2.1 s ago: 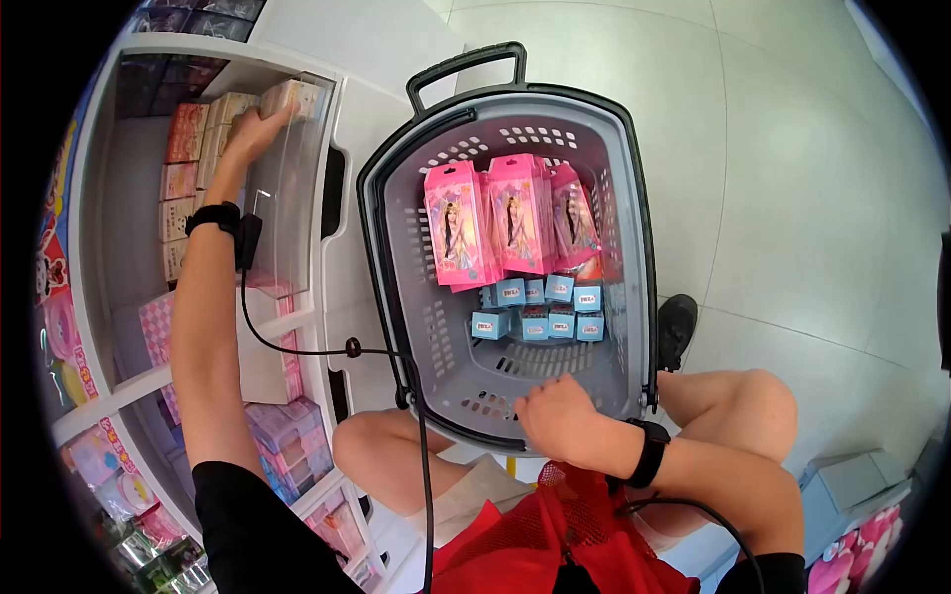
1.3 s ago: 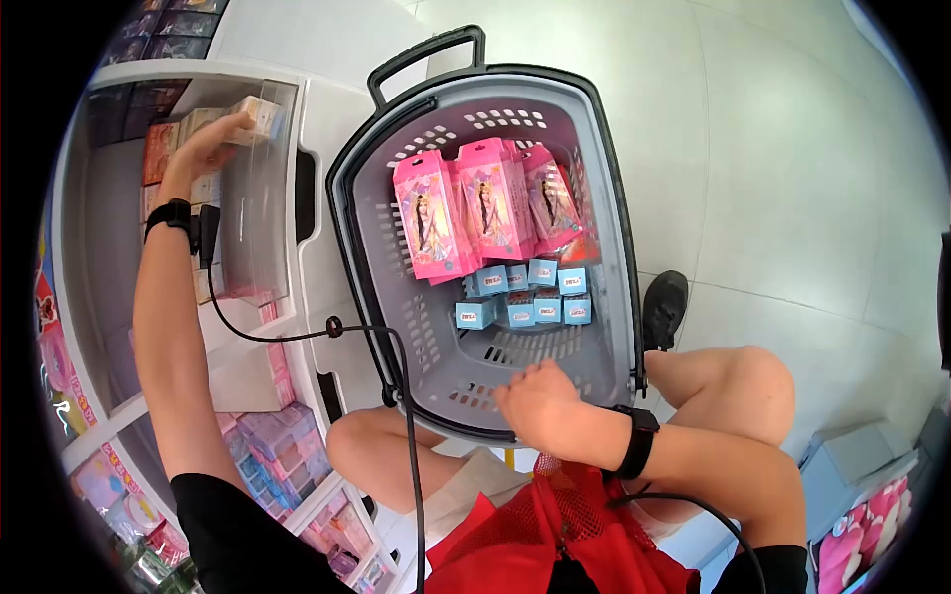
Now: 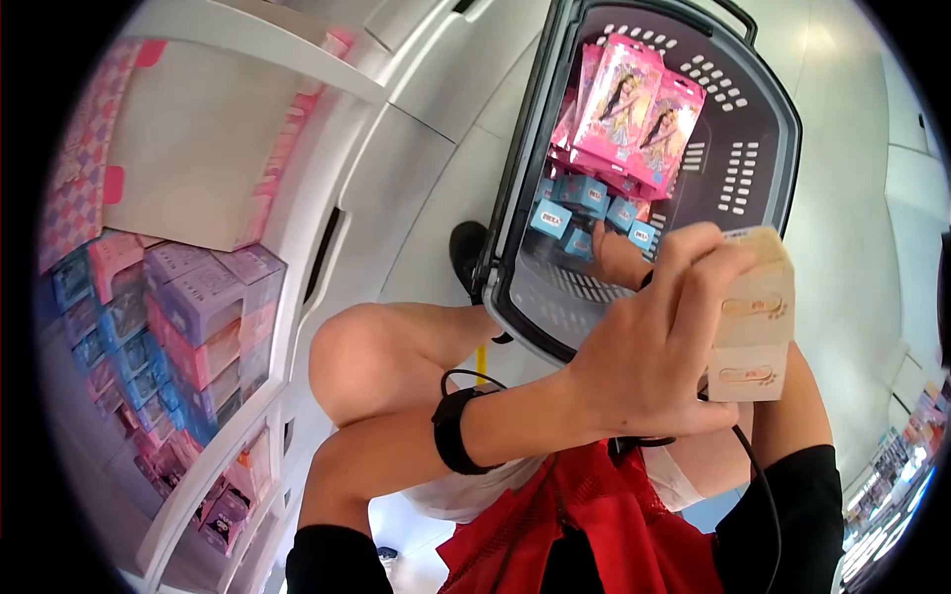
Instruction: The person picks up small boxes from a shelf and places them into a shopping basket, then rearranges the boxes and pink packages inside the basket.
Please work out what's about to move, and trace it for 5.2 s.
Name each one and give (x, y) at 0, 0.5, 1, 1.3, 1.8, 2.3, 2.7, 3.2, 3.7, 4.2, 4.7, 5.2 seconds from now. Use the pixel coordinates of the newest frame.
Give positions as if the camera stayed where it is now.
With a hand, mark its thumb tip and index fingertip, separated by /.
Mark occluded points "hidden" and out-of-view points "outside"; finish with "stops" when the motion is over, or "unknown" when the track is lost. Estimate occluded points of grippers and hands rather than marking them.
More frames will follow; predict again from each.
pair of small cream boxes: (749, 315) (767, 331) (768, 369) (775, 370) (779, 356) (774, 355) (773, 354) (770, 345) (770, 344) (770, 342) (771, 344) (761, 345)
bunch of small blue boxes: (588, 217) (596, 211) (596, 238) (593, 248) (598, 248) (603, 262) (602, 260) (598, 257) (600, 257) (593, 248) (604, 251) (613, 238)
left hand: (727, 382)/(749, 247) (729, 386)/(741, 257) (724, 409)/(742, 298) (725, 416)/(755, 288) (726, 405)/(752, 281) (722, 398)/(752, 278) (721, 384)/(750, 278) (719, 378)/(744, 278) (723, 376)/(741, 274) (724, 378)/(739, 271) (714, 382)/(743, 278) (718, 379)/(733, 273)
right hand: (586, 261)/(601, 238) (575, 246)/(593, 224) (580, 212)/(598, 194) (571, 208)/(573, 194) (586, 206)/(596, 182) (584, 249)/(587, 184) (578, 239)/(579, 178) (583, 246)/(587, 184) (581, 248)/(583, 183) (595, 259)/(596, 190) (609, 251)/(599, 190) (631, 264)/(638, 213)

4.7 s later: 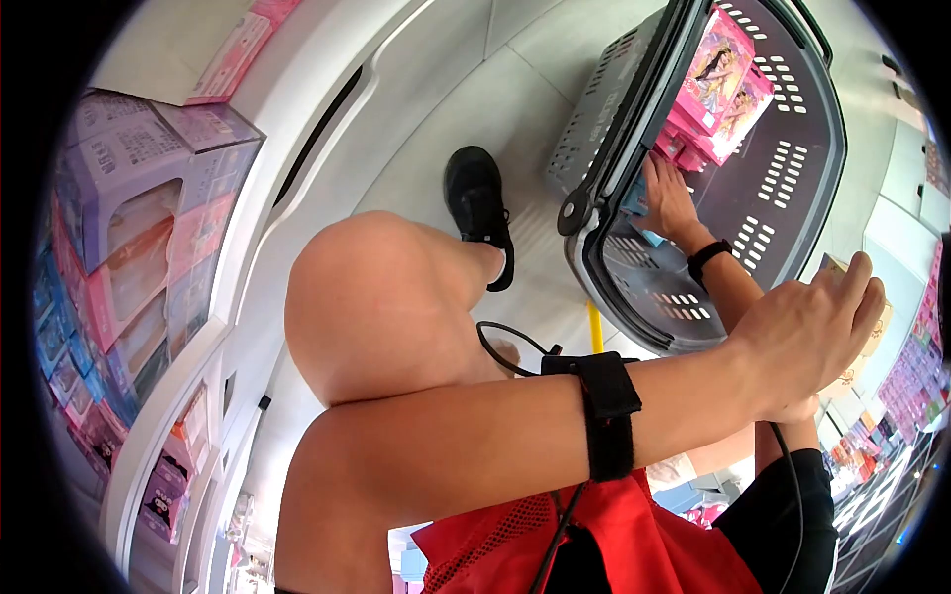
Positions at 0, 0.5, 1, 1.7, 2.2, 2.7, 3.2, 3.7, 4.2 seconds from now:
pair of small cream boxes: (866, 342) (862, 342) (865, 342) (709, 192) (631, 206) (646, 202) (662, 198) stops
bunch of small blue boxes: (640, 208) (647, 197) (651, 196) (731, 208) stops
left hand: (797, 370)/(852, 277) (803, 366)/(853, 271) (803, 358)/(851, 272) (753, 252)/(789, 175) (673, 233)/(713, 191) (658, 220)/(672, 181) (702, 251)/(720, 204) unknown
right hand: (637, 210)/(647, 144) (656, 229)/(673, 179) (656, 212)/(672, 176) (799, 230)/(791, 208) (810, 296)/(809, 278) (817, 323)/(820, 300) (825, 299)/(830, 274) (812, 293)/(818, 261) (807, 276)/(814, 249)

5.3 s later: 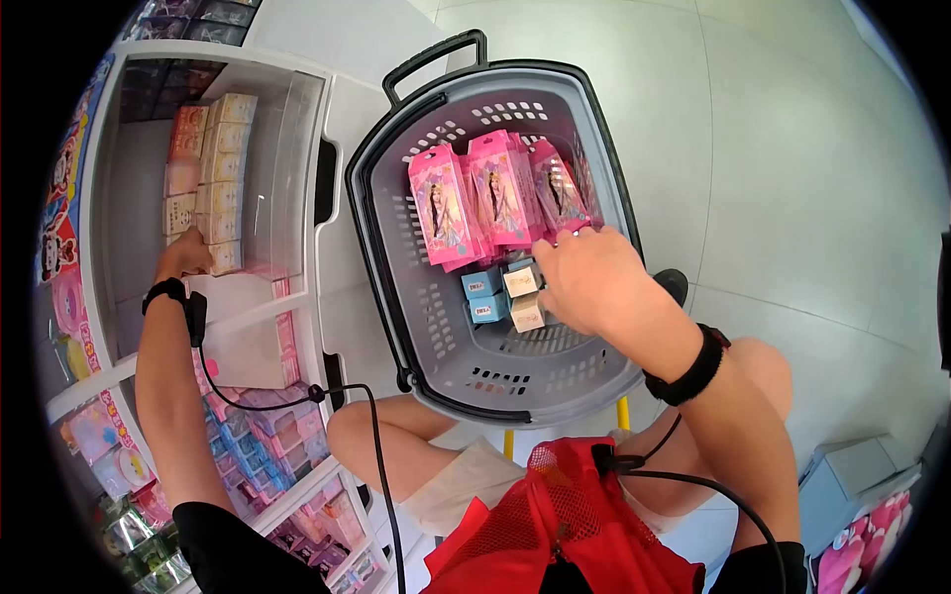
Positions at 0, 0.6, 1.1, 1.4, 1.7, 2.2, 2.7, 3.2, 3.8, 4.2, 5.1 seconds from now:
small cream box: (224, 257) (224, 257) (224, 257) (224, 257) (224, 257) (224, 257) (224, 257) (224, 258) (211, 258) (183, 258) (511, 297)
small cream box: (224, 227) (224, 227) (224, 227) (224, 227) (224, 227) (224, 227) (224, 227) (223, 228) (210, 229) (186, 226) (538, 293)
left hand: (205, 260)/(200, 243) (212, 255)/(202, 251) (208, 257)/(204, 251) (209, 249)/(202, 246) (205, 246)/(198, 244) (210, 235)/(209, 235) (210, 246)/(206, 247) (208, 240)/(206, 234) (203, 245)/(194, 245) (183, 239)/(167, 234) (528, 322)/(520, 279)
right hand: (556, 283)/(556, 253) (554, 287)/(564, 252) (566, 271)/(578, 239) (564, 273)/(575, 240) (567, 274)/(579, 240) (564, 272)/(575, 239) (565, 272)/(576, 241) (563, 273)/(574, 241) (564, 275)/(575, 243) (568, 278)/(576, 247) (566, 309)/(549, 264)

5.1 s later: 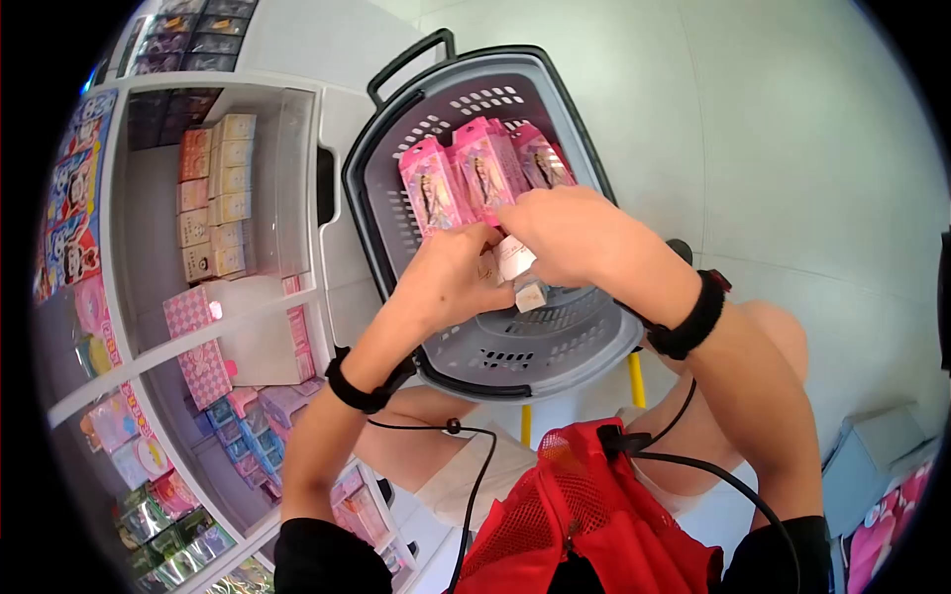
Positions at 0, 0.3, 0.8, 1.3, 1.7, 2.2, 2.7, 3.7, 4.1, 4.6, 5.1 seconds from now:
small cream box: (490, 264) (521, 244) hidden hidden hidden hidden hidden (538, 244) stops
small cream box: (514, 257) (547, 227) (555, 195) (560, 221) (539, 252) (541, 288) (544, 286) stops
left hand: (506, 285)/(497, 246) (532, 254)/(522, 214) (551, 251)/(549, 242) (558, 266)/(556, 237) (551, 281)/(526, 198) (552, 290)/(552, 261) (556, 280)/(563, 256) (204, 198)/(195, 191) (218, 193)/(213, 186) (220, 186)/(215, 192) (221, 191)/(217, 199)
right hand: (540, 269)/(520, 227) (582, 233)/(571, 205) (595, 218)/(592, 181) (595, 235)/(585, 192) (573, 262)/(555, 221) (552, 243)/(544, 207) (557, 236)/(547, 218) (536, 253)/(531, 215) (533, 234)/(529, 200) (530, 223)/(524, 204) (529, 224)/(521, 199)

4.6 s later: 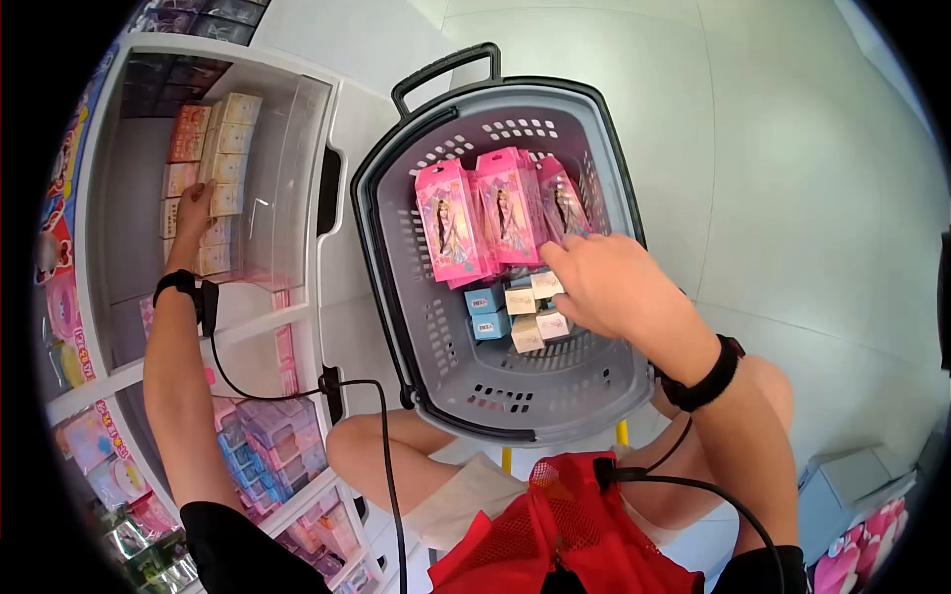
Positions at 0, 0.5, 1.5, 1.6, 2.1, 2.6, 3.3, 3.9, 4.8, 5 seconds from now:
small cream box: (226, 199) (225, 204) (463, 314) (511, 327) (559, 335) (596, 321) stops
small cream box: (230, 169) (227, 173) (526, 280) (563, 300) (608, 240) (600, 236) (596, 266) (590, 292) hidden hidden
left hand: (212, 175)/(206, 179) (212, 180)/(207, 188) (498, 319)/(478, 263) (544, 338)/(524, 288) (568, 339)/(553, 296) (612, 332)/(603, 294) (572, 308)/(554, 277) (585, 305)/(583, 270) (593, 299)/(594, 267) (522, 321)/(515, 309)
right hand: (569, 282)/(565, 261) (568, 282)/(562, 255) (576, 323)/(549, 228) (596, 324)/(583, 256) (630, 269)/(645, 228) (620, 263)/(639, 223) (624, 278)/(632, 242) (630, 274)/(634, 243) (591, 295)/(603, 262) (580, 299)/(594, 270)

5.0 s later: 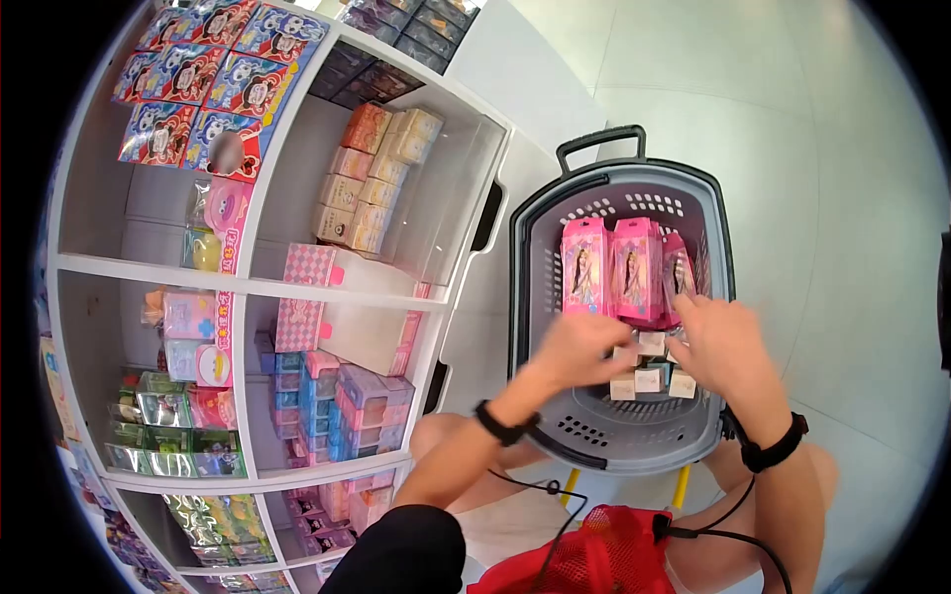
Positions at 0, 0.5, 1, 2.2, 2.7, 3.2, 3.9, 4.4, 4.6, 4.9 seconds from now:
small cream box: (412, 148) (412, 148) (410, 151) (371, 143) (384, 185) (562, 342) (596, 354) stops
small cream box: (422, 125) (422, 125) (420, 127) (387, 117) (418, 168) (591, 333) (646, 343) (624, 349) (612, 355) (614, 357)
left hand: (629, 349)/(626, 338) (393, 138)/(386, 131) (404, 120)/(397, 124) (382, 117)/(364, 113) (396, 182)/(384, 152) (575, 356)/(572, 322) (604, 364)/(596, 336) (591, 347)/(578, 339) (584, 342)/(572, 336) (583, 352)/(572, 338)
right hand: (675, 338)/(690, 317) (650, 336)/(659, 309) (655, 313)/(661, 293) (657, 298)/(663, 280) (592, 301)/(606, 239) (606, 359)/(610, 315) (654, 360)/(647, 321) (626, 362)/(622, 331) (613, 371)/(613, 340) (612, 375)/(616, 342)

